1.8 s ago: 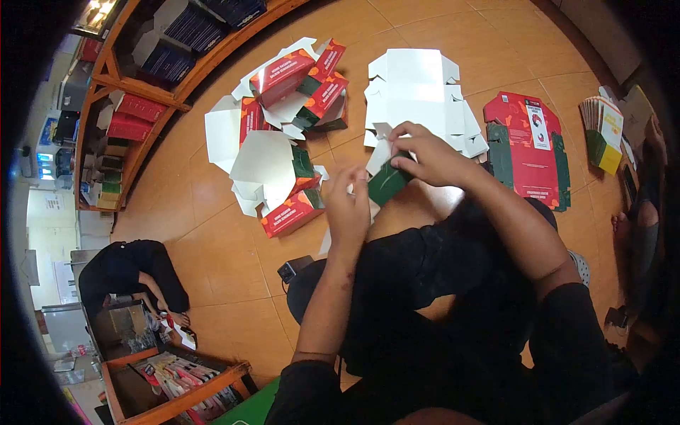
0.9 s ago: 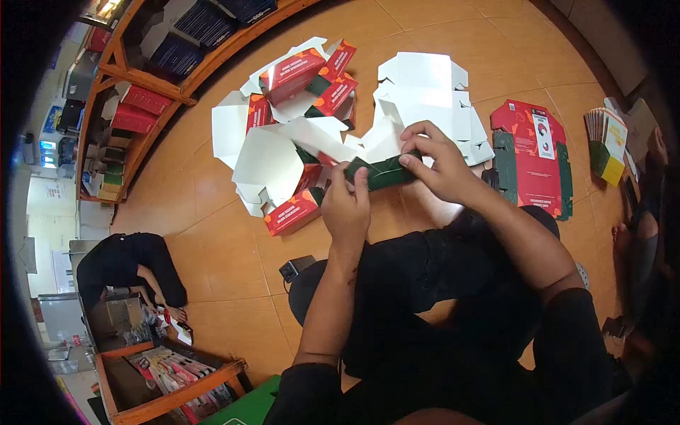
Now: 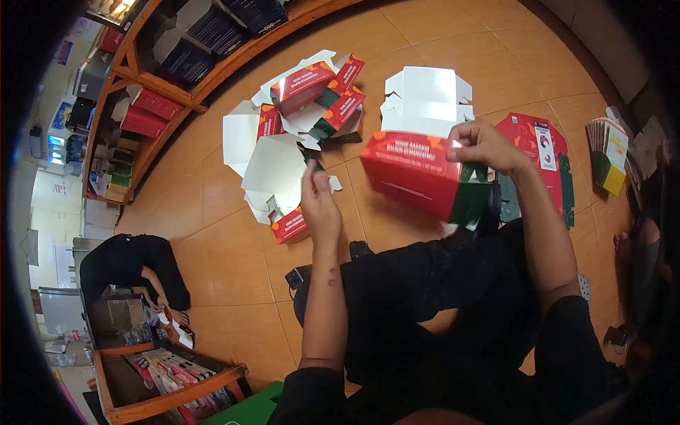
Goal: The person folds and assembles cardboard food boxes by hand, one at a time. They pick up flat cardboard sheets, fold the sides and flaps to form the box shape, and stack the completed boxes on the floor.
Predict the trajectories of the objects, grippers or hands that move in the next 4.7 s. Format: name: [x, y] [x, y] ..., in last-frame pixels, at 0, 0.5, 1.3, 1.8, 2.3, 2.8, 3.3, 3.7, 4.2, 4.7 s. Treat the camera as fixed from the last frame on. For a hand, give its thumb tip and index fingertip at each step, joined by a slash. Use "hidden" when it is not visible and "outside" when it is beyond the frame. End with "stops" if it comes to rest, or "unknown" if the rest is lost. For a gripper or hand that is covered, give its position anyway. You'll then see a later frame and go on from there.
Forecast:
red and green cardboard food box: [425, 178] [394, 175] [397, 200] [401, 198] [404, 197] [403, 193] [391, 178] [387, 178] [390, 137] [388, 172]
left hand: [329, 175]/[333, 166] [351, 189]/[350, 189] [370, 192]/[369, 194] [375, 212]/[376, 206] [392, 200]/[381, 197] [405, 209]/[400, 205] [373, 187]/[367, 199] [383, 196]/[374, 206] [368, 192]/[353, 172] [351, 184]/[360, 178]
right hand: [449, 159]/[452, 156] [406, 218]/[401, 209] [414, 193]/[418, 204] [418, 193]/[421, 203] [412, 199]/[419, 206] [415, 207]/[416, 202] [408, 163]/[408, 155] [404, 181]/[400, 170] [437, 143]/[433, 141] [431, 136]/[420, 141]

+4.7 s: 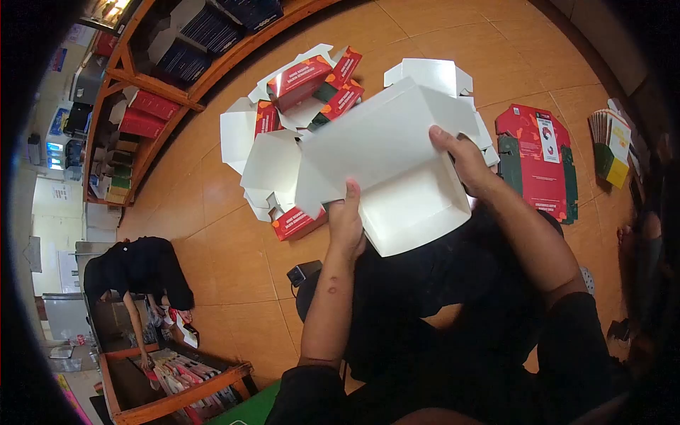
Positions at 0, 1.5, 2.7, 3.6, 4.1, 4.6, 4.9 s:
red and green cardboard food box: [388, 167] [319, 158] stops
red and green cardboard food box: [436, 79] [428, 111] [394, 170] [387, 190] [374, 163] [377, 173] [381, 168]
left hand: [350, 179]/[360, 173] [295, 190]/[291, 179] [376, 180]/[384, 184] [380, 188]/[380, 188] [358, 174]/[330, 154] [366, 175]/[359, 175] [390, 186]/[377, 179]
right hand: [432, 129]/[420, 134] [420, 156]/[420, 139] [430, 124]/[425, 127] [401, 178]/[403, 172] [423, 141]/[423, 146] [409, 172]/[417, 170] [410, 175]/[416, 172]

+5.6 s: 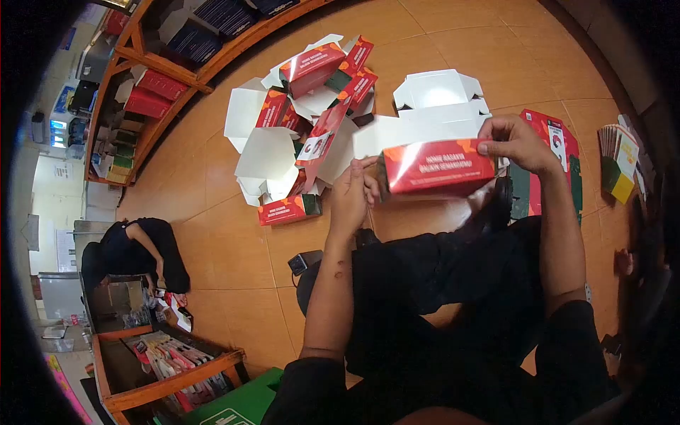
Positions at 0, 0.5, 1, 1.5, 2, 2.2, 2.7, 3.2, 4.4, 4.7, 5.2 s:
red and green cardboard food box: [427, 159] [431, 177] [422, 202] [423, 201] [424, 204] [423, 187] [416, 162] [404, 173] [394, 157] [448, 69] [341, 54]
left hand: [358, 162]/[378, 165] [392, 187]/[388, 177] [385, 183]/[386, 179] [408, 198]/[398, 190] [414, 206]/[406, 211] [410, 196]/[401, 213] [390, 178]/[386, 191] [405, 187]/[397, 197] [346, 169]/[354, 164] [340, 169]/[348, 164] [344, 170]/[360, 163]
right hand: [477, 155]/[477, 151] [434, 209]/[414, 171] [437, 188]/[443, 195] [429, 208]/[432, 211] [429, 209]/[428, 202] [459, 134]/[457, 133] [439, 133]/[438, 129] [416, 176]/[413, 167] [444, 163]/[438, 147] [473, 91]/[474, 99] [432, 142]/[435, 128]

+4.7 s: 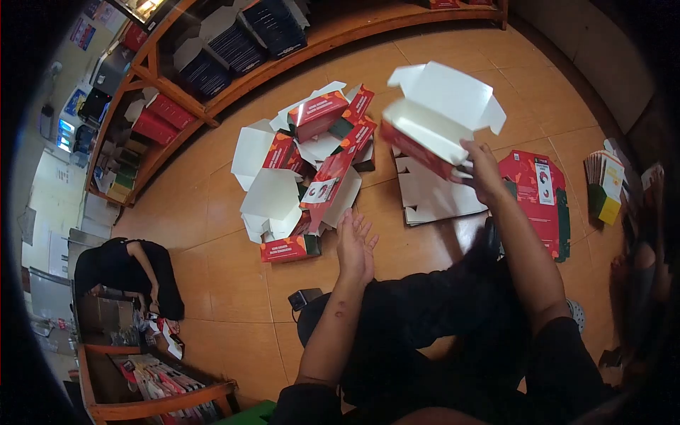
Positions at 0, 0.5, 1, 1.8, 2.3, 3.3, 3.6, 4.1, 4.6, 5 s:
red and green cardboard food box: [331, 191] [331, 191] [331, 191] [331, 191] [392, 182] [361, 177] stops
red and green cardboard food box: [441, 122] [350, 108] stops
red and green cardboard food box: [438, 191] [438, 191] [438, 191] [438, 191] [438, 191] [448, 182] [429, 140] [422, 206] [434, 224] [408, 215]
left hand: [344, 212]/[350, 208] [348, 213]/[361, 207] [351, 211]/[367, 207] [365, 210]/[375, 207] [425, 218]/[418, 201] [381, 206]/[374, 204] [381, 200]/[373, 193] [389, 225]/[385, 222] [410, 223]/[415, 228] [386, 219]/[391, 222]
right hand: [463, 140]/[464, 147] [426, 187]/[429, 174] [429, 221]/[424, 205] [428, 222]/[427, 207] [424, 215]/[425, 208] [421, 224]/[421, 210] [458, 123]/[461, 131] [431, 164]/[436, 159] [423, 184]/[426, 180] [410, 214]/[413, 204]

